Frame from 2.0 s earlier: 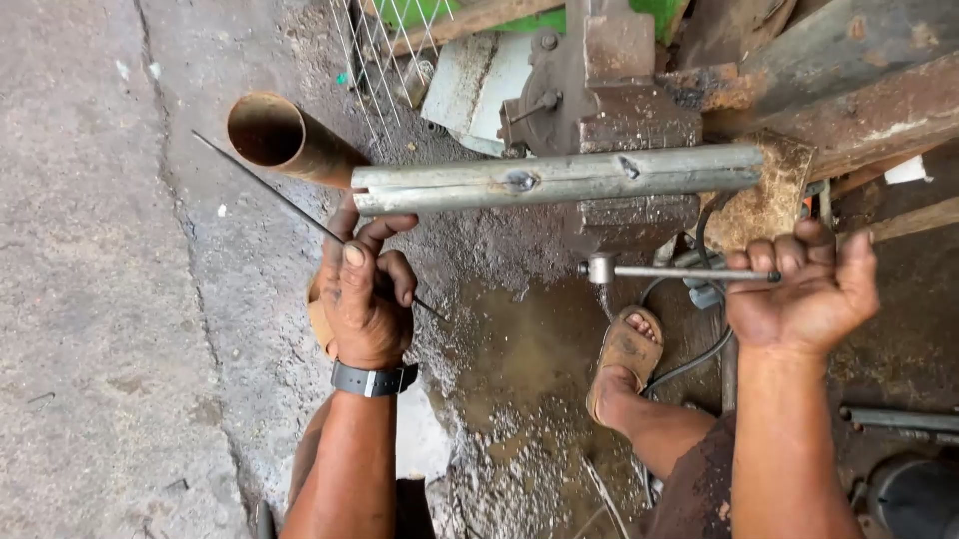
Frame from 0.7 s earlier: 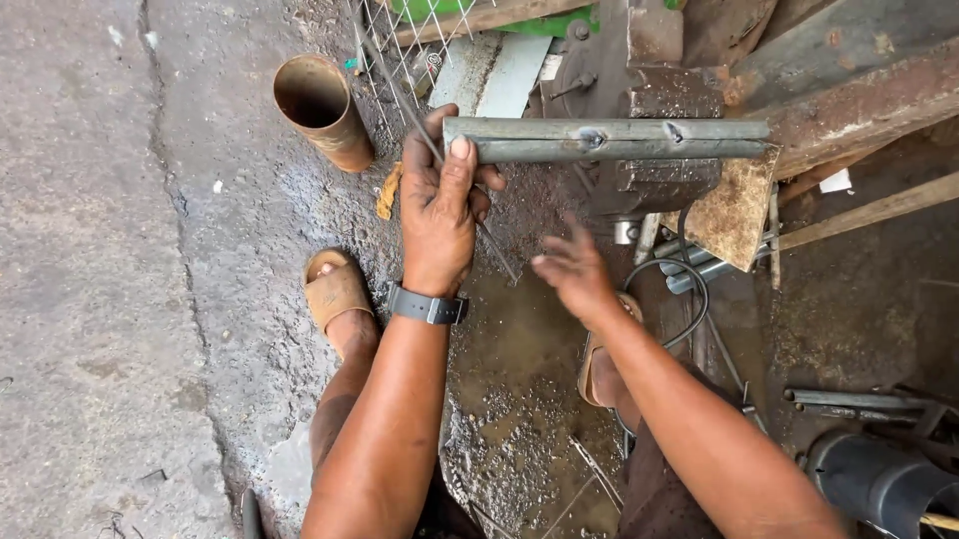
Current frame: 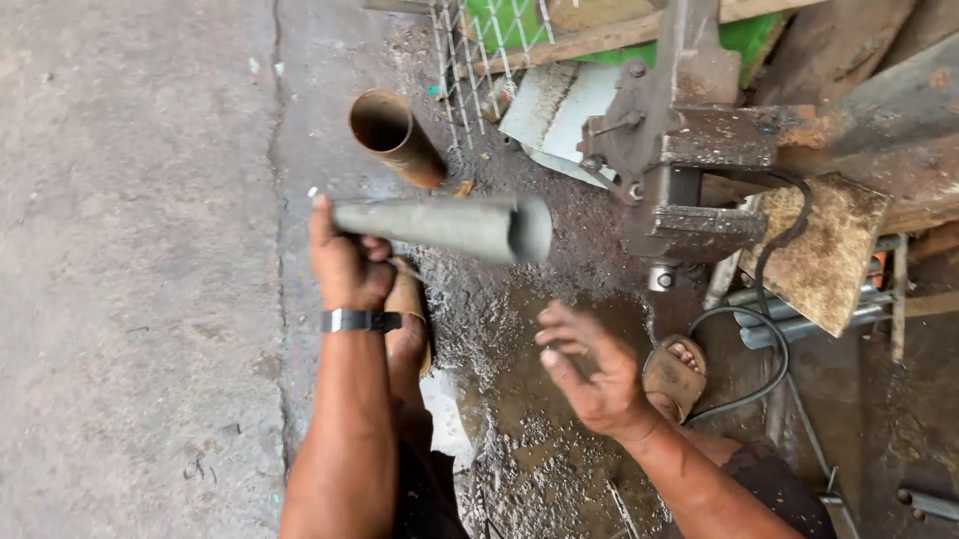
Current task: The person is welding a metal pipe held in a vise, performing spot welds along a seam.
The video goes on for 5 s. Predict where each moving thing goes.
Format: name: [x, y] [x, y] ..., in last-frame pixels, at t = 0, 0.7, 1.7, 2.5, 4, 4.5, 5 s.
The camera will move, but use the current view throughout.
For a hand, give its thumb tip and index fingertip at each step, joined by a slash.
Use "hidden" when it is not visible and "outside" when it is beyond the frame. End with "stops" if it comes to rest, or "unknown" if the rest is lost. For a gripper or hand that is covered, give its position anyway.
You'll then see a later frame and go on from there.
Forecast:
galvanized slit pipe with tack welds: [437, 225] [523, 310] [536, 307] [506, 266] [503, 261] [460, 231] [566, 198]
long thin welding rod: hidden hidden [452, 203] [343, 208] hidden [290, 187] [390, 139]
left hand: [324, 192]/[350, 206] [483, 219]/[502, 226] [487, 215]/[498, 232] [401, 234]/[406, 208] [531, 273]/[493, 243] [317, 218]/[341, 193] [410, 177]/[431, 150]
right hand: [545, 355]/[551, 304] [579, 402]/[602, 374] [584, 399]/[616, 358] [621, 350]/[631, 297] [599, 332]/[610, 297] [634, 308]/[658, 262] [738, 253]/[767, 204]

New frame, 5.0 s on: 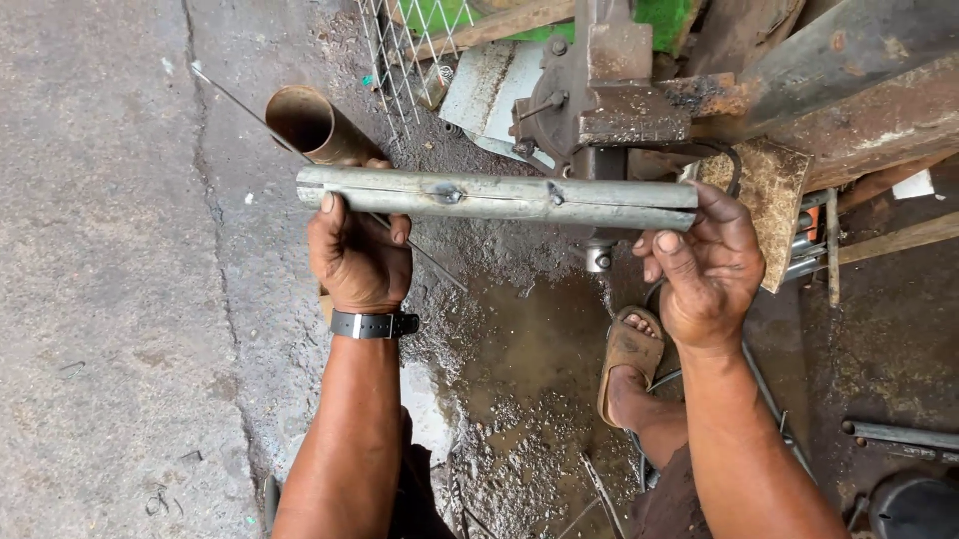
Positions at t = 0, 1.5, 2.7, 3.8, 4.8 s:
galvanized slit pipe with tack welds: [498, 198] [499, 175] stops
long thin welding rod: [300, 154] [330, 156] [335, 149] [326, 149] [326, 146]
steel vise handle: [602, 260] [602, 260] [576, 274] [551, 261] [629, 262]
left hand: [326, 194]/[349, 161] [355, 169]/[366, 158] [359, 156]/[383, 162] [353, 157]/[368, 166] [351, 154]/[366, 170]
right hand: [669, 239]/[692, 187] [672, 197]/[694, 158] [538, 336]/[557, 250] [560, 280]/[544, 263] [695, 253]/[671, 274]

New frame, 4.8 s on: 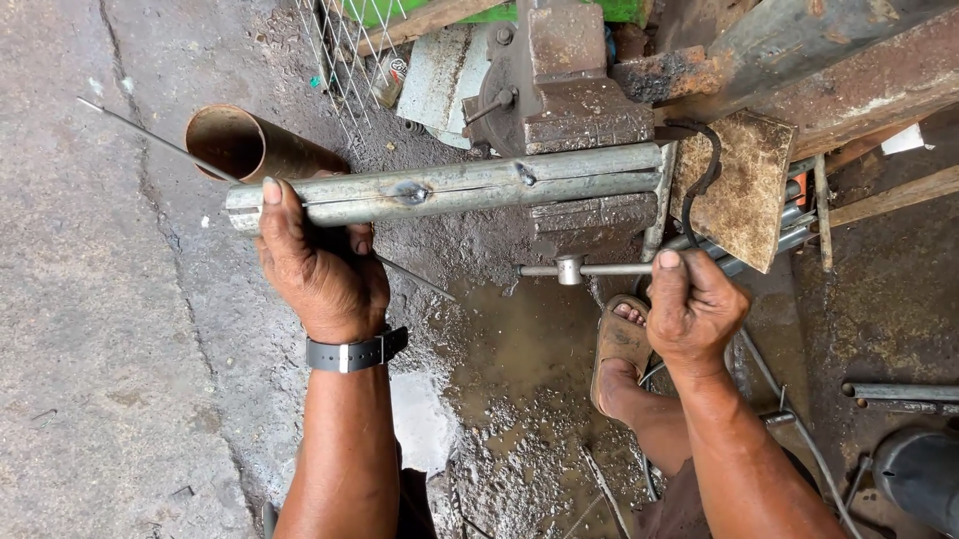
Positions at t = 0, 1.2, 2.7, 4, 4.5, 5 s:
long thin welding rod: [240, 183] [246, 190] [237, 192] hidden hidden outside
steel vise handle: [602, 269] [583, 278] [627, 277] [548, 268] stops
brown and black electrode holder: hidden hidden hidden [719, 430] [719, 428] [760, 449]
right hand: [671, 256]/[647, 279] [521, 292]/[515, 281] [663, 265]/[654, 256] [673, 491]/[673, 485] [667, 431]/[664, 443] [733, 454]/[731, 456]

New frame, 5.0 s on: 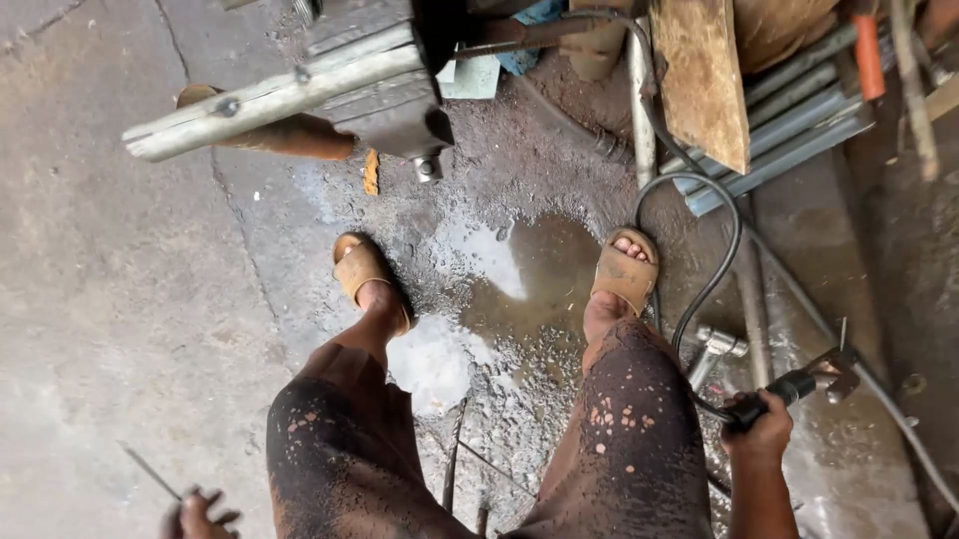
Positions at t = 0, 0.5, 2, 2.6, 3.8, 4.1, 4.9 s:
long thin welding rod: [172, 491] [170, 278] [300, 216] hidden hidden [387, 312] [357, 290]
brown and black electrode holder: [794, 386] outside [527, 234] [439, 252] [375, 278] [381, 275] [373, 265]
stained plywood square: [701, 78] [701, 78] [701, 78] [701, 78] [728, 70] [713, 20] [723, 27]
black ground cable: [659, 127] [659, 127] [659, 127] [659, 127] [659, 127] [659, 127] [622, 150]
left hand: [192, 493]/[193, 482] [211, 281]/[222, 268] [304, 211]/[323, 205] [343, 321]/[381, 289] [393, 280]/[393, 290] [401, 279]/[403, 285] [380, 280]/[382, 282]
right hand: [759, 392]/[759, 395] outside [487, 309]/[516, 236] [437, 327]/[448, 264] [738, 60]/[747, 72] outside [623, 153]/[634, 148]

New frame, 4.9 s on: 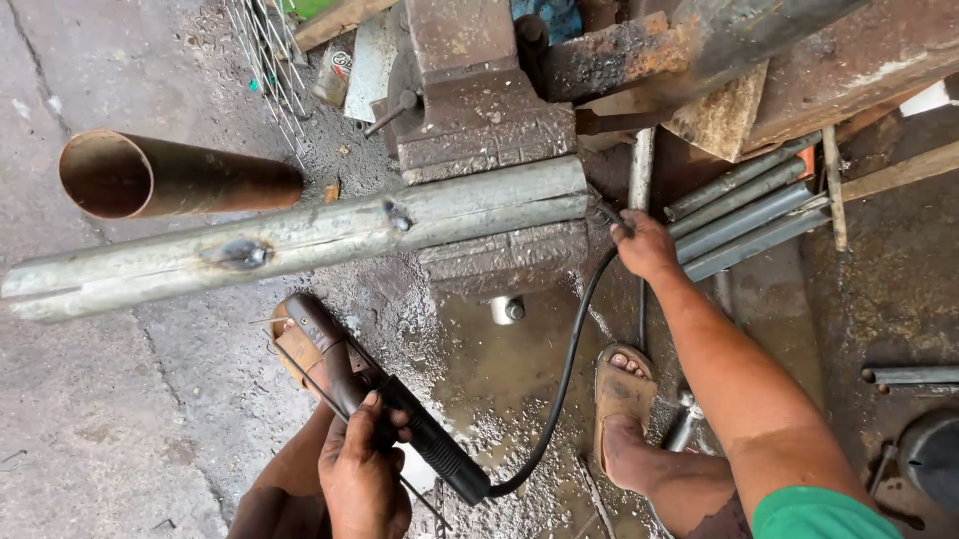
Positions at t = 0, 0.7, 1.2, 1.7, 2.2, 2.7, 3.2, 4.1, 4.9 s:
long thin welding rod: [342, 416] [341, 412] [326, 415] [329, 415] [326, 405] [342, 404] [344, 405] [354, 399] [396, 472]
brown and black electrode holder: [378, 397] [378, 387] [344, 383] [343, 383] [348, 379] [356, 376] [357, 373] [372, 372] [370, 412]
black ground cable: [626, 228] [624, 223] [772, 283] [701, 206] [688, 169] [672, 135] [689, 153] [678, 166] [668, 182]
left hand: [372, 400]/[374, 400] [370, 394]/[377, 391] [340, 389]/[342, 386] [340, 383]/[337, 388] [347, 376]/[350, 383] [356, 376]/[357, 381] [355, 379]/[352, 381] [370, 371]/[375, 377] [377, 409]/[379, 413]
right hand: [616, 224]/[622, 216] [607, 235]/[606, 225] [766, 286]/[739, 276] [694, 204]/[678, 197] [696, 173]/[679, 191] [657, 138]/[669, 131] [683, 167]/[688, 153] [656, 175]/[694, 164] [743, 180]/[776, 161]

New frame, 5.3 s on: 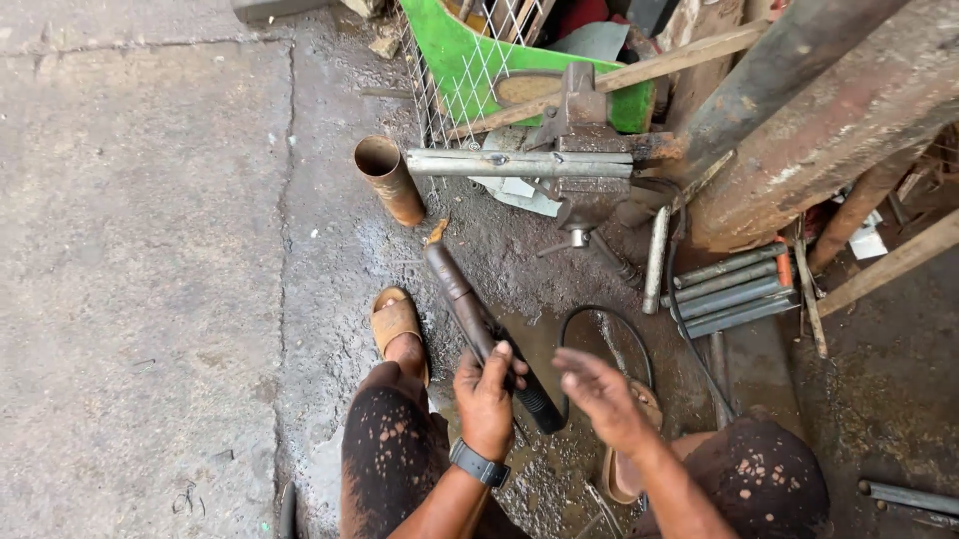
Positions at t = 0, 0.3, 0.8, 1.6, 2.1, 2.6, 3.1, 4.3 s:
long thin welding rod: [482, 374] hidden hidden [387, 221] [387, 198] [381, 198] stops
brown and black electrode holder: [487, 335] [589, 351] [740, 318] [657, 298] [638, 299] [627, 310] [626, 309] [618, 297]
left hand: [503, 348]/[503, 351] [599, 406]/[600, 395] [429, 267]/[440, 261] [387, 207]/[385, 200] [402, 194]/[397, 189] stops
right hand: [569, 382]/[557, 354] [597, 395]/[568, 364] [720, 348]/[694, 313] [657, 323]/[649, 303] [631, 330]/[629, 306] [631, 332]/[626, 308] [631, 333]/[626, 311] [619, 320]/[610, 313]

